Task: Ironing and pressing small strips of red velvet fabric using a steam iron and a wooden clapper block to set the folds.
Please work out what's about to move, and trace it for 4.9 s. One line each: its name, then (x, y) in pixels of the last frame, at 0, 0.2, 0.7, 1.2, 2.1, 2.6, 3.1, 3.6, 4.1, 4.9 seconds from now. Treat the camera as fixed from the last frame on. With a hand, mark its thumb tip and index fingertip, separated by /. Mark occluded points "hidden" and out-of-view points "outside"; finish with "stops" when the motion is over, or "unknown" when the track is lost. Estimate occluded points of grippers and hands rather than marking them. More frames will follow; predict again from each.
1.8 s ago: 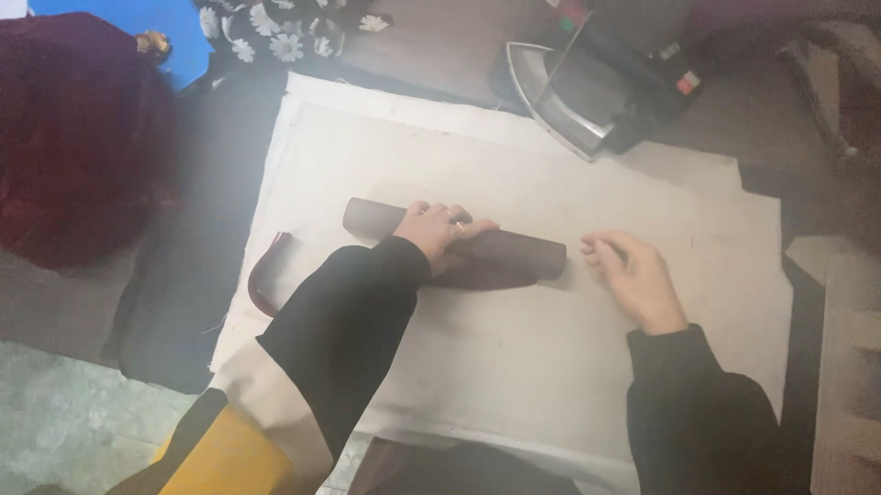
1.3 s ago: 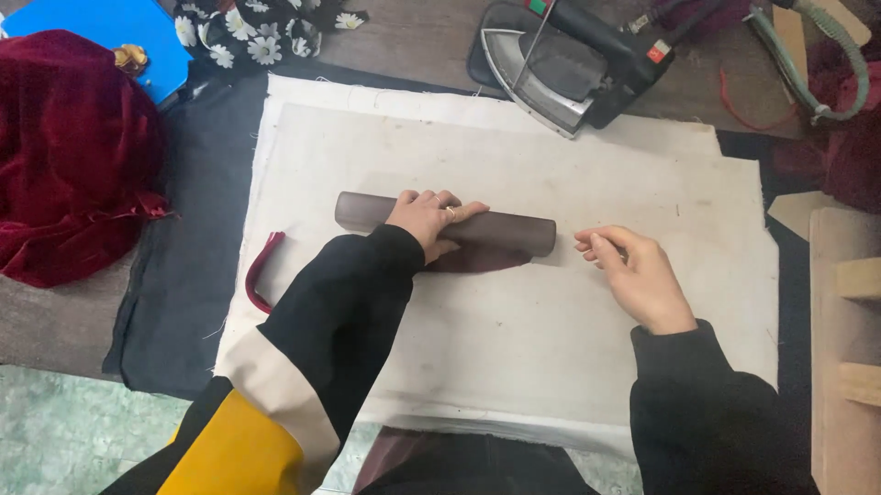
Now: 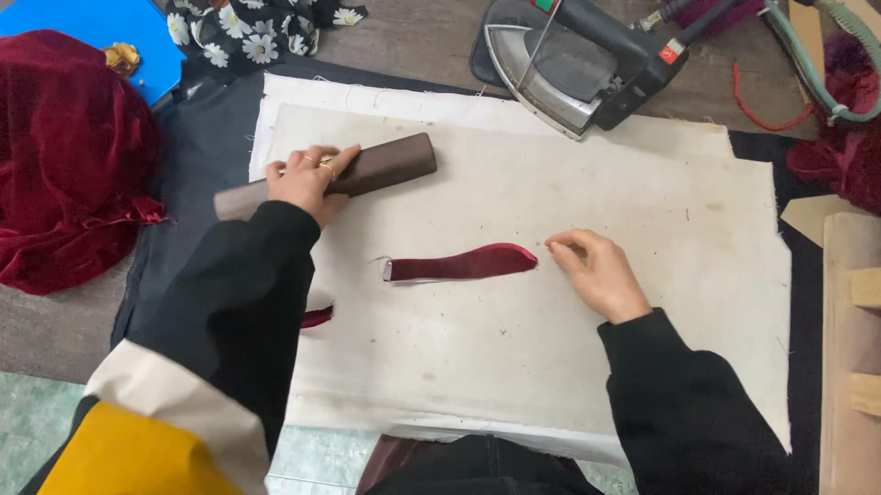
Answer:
steam iron: (578, 66) (578, 66) (578, 66) (578, 66) (578, 66) (573, 55) (598, 139) (602, 300) (576, 285) (559, 280)
red velvet strip with loose thread: (461, 264) (464, 261) (507, 246) (523, 244) (502, 236) (509, 251) (511, 251) (505, 253) (486, 245) (474, 243)
left hand: (342, 202)/(356, 149) (397, 263)/(397, 212) (443, 233)/(459, 224) (501, 239)/(493, 240) (493, 279)/(510, 244) (501, 288)/(506, 246) (492, 282)/(505, 249) (490, 284)/(503, 254) (466, 228)/(439, 228) (449, 227)/(441, 236)
right hand: (554, 246)/(546, 241) (524, 245)/(526, 237) (557, 262)/(562, 249) (545, 258)/(538, 244) (527, 279)/(514, 264) (558, 33)/(583, 47) (573, 93)/(604, 132) (578, 253)/(615, 291) (552, 250)/(585, 280) (536, 257)/(574, 281)

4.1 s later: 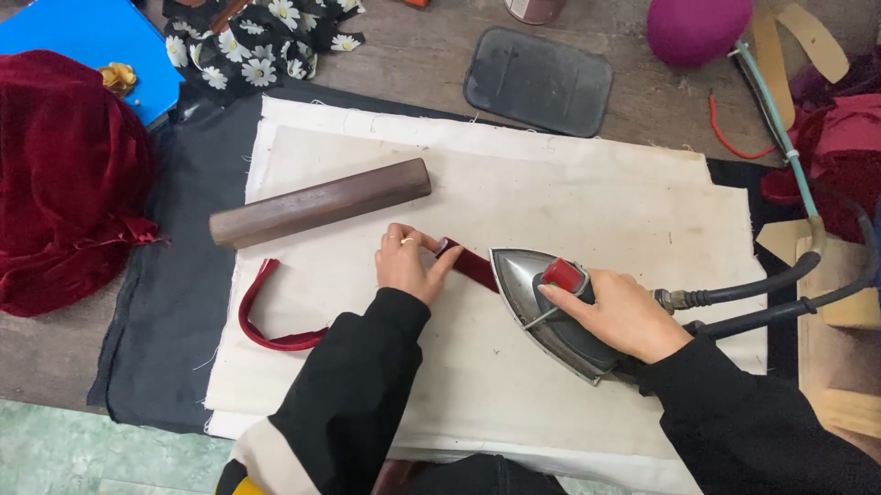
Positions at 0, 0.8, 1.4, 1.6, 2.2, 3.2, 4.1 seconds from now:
steam iron: (567, 313) (552, 310) (474, 280) (463, 277) (469, 283) (472, 283) (510, 305)
red velvet strip with loose thread: (479, 271) (466, 266) hidden hidden hidden hidden (503, 286)
left hand: (459, 253)/(433, 253) (441, 251)/(433, 259) (275, 182)/(258, 185) (253, 197)/(239, 199) (358, 262)/(350, 250) (354, 243)/(347, 233) (352, 225)/(352, 171)
right hand: (544, 281)/(576, 308) (529, 286)/(565, 309) (436, 263)/(479, 268) (425, 263)/(468, 261) (430, 264)/(475, 264) (442, 275)/(482, 278) (488, 304)/(518, 295)

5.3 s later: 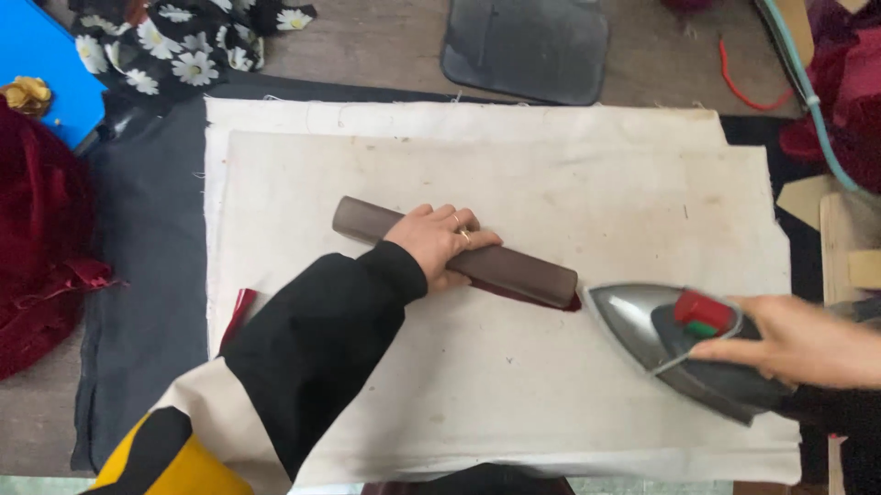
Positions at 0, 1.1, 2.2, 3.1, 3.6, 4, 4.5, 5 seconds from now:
steam iron: (688, 346) (533, 62) stops
wooden clapper block: (454, 254) (453, 249) (398, 217) (316, 186) stops
red velvet strip with loose thread: (512, 296) (512, 296) (512, 296) (525, 270) (512, 281) (494, 294) (447, 308) (427, 310)
left hand: (466, 280)/(497, 239) (464, 276)/(497, 234) (424, 245)/(440, 195) (508, 287)/(504, 272) (493, 296)/(486, 282) (451, 307)/(444, 296) (400, 310)/(396, 306) (474, 314)/(480, 280)
right hand: (695, 354)/(689, 335) (617, 13)/(617, 22) (594, 281)/(593, 274) (539, 284)/(547, 263) (543, 286)/(543, 277) (538, 309)/(540, 288) (600, 74)/(613, 42) (482, 20)/(516, 44)

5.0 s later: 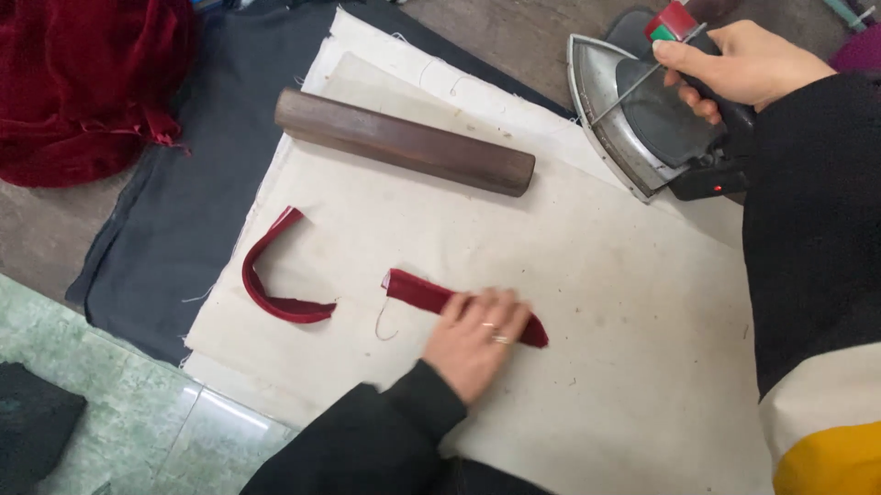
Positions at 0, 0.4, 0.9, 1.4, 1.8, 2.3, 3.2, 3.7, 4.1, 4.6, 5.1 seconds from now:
steam iron: (668, 113) (663, 270) (596, 373) (521, 352) (475, 341) (477, 376) (721, 320) (672, 80) (694, 90) stops
wooden clapper block: (405, 143) (405, 143) (405, 143) (405, 143) (405, 143) (412, 147) (447, 313) (449, 304) (451, 221) (443, 145) (443, 145)
red velvet strip with loose thread: (461, 304) (463, 303) (460, 303) (424, 299) (480, 306) (480, 306) (480, 306) (480, 306) (480, 306) (459, 314) (441, 327)
left hand: (504, 329)/(525, 300) (513, 356)/(524, 319) (490, 349)/(499, 322) (398, 275)/(398, 257) (373, 233)/(378, 211) (406, 171)/(431, 118) (436, 323)/(479, 298) (441, 314)/(482, 294) (422, 224)/(477, 195) (427, 273)/(423, 256) (411, 320)/(408, 315)
right hand: (653, 48)/(673, 87) (665, 230)/(692, 294) (583, 356)/(593, 376) (494, 353)/(525, 372) (444, 350)/(485, 366) (428, 411)/(490, 413) (715, 302)/(751, 344) (661, 34)/(713, 50) (790, 83)/(814, 57) (732, 145)/(808, 71) (484, 333)/(479, 318)

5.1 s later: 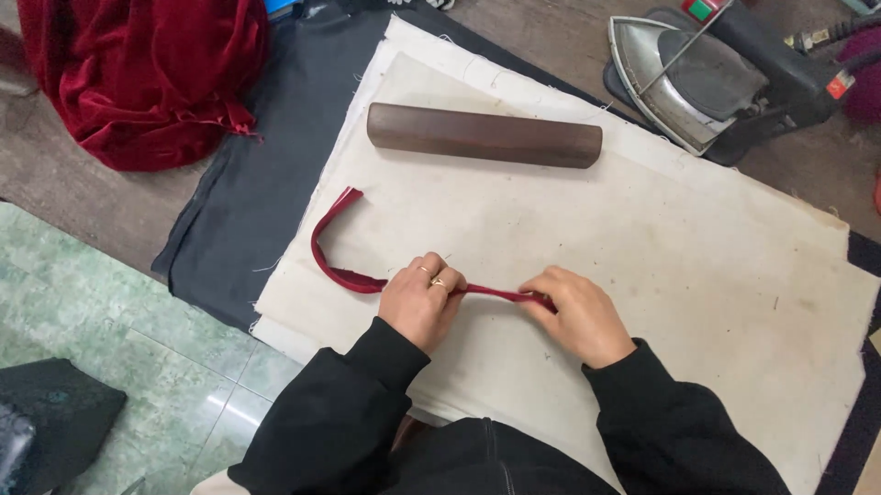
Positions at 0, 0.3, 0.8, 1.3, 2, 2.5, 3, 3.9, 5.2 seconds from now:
red velvet strip with loose thread: (490, 292) (497, 283) (514, 285) (504, 273) (519, 265) (522, 239) (518, 238) (525, 246) (517, 239)
curved red velvet strip: (321, 252) (321, 252) (321, 252) (321, 252) (321, 252) (321, 252) (321, 252) (321, 252) (423, 310)
left hand: (457, 294)/(454, 289) (489, 335)/(475, 286) (472, 294)/(473, 282) (473, 312)/(457, 279) (452, 293)/(455, 286) (473, 280)/(469, 248) (473, 262)/(467, 257) (471, 269)/(473, 261) (409, 317)/(422, 291)
right hand: (525, 304)/(520, 291) (521, 320)/(535, 282) (540, 304)/(544, 289) (546, 320)/(562, 297) (542, 299)/(535, 281) (563, 296)/(545, 253) (564, 287)/(542, 278) (549, 291)/(534, 268) (580, 318)/(569, 302)

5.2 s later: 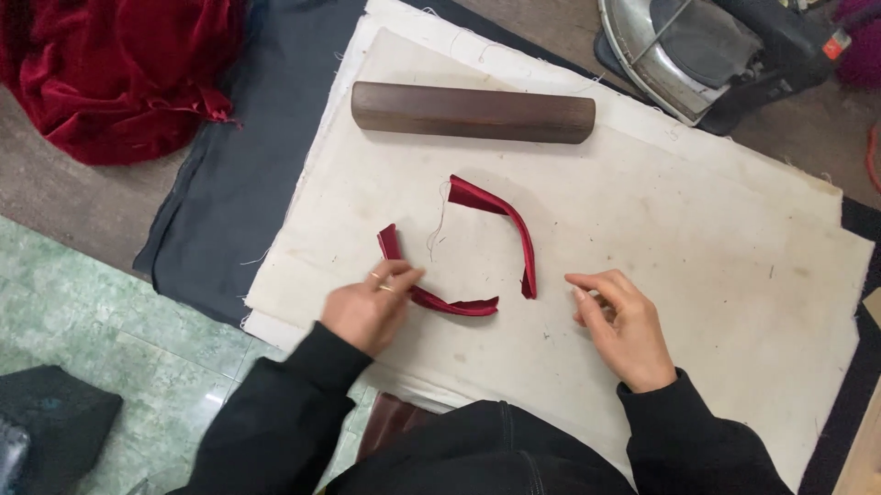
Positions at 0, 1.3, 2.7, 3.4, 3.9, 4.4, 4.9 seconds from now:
red velvet strip with loose thread: (512, 216) (539, 274) (548, 272) (555, 271) (534, 291) (537, 291) (551, 287)
curved red velvet strip: (418, 294) (417, 244) (423, 216) (401, 218) (389, 209) (377, 208) (357, 185)
left hand: (405, 302)/(417, 274) (407, 253)/(413, 239) (507, 272)/(503, 242) (393, 221)/(402, 199) (356, 225)/(391, 197) (376, 224)/(380, 194) (494, 302)/(510, 287)
right hand: (580, 293)/(568, 278) (496, 311)/(509, 269) (553, 284)/(561, 269) (598, 272)/(594, 266) (589, 276)/(582, 272) (607, 309)/(594, 276) (588, 309)/(585, 275)

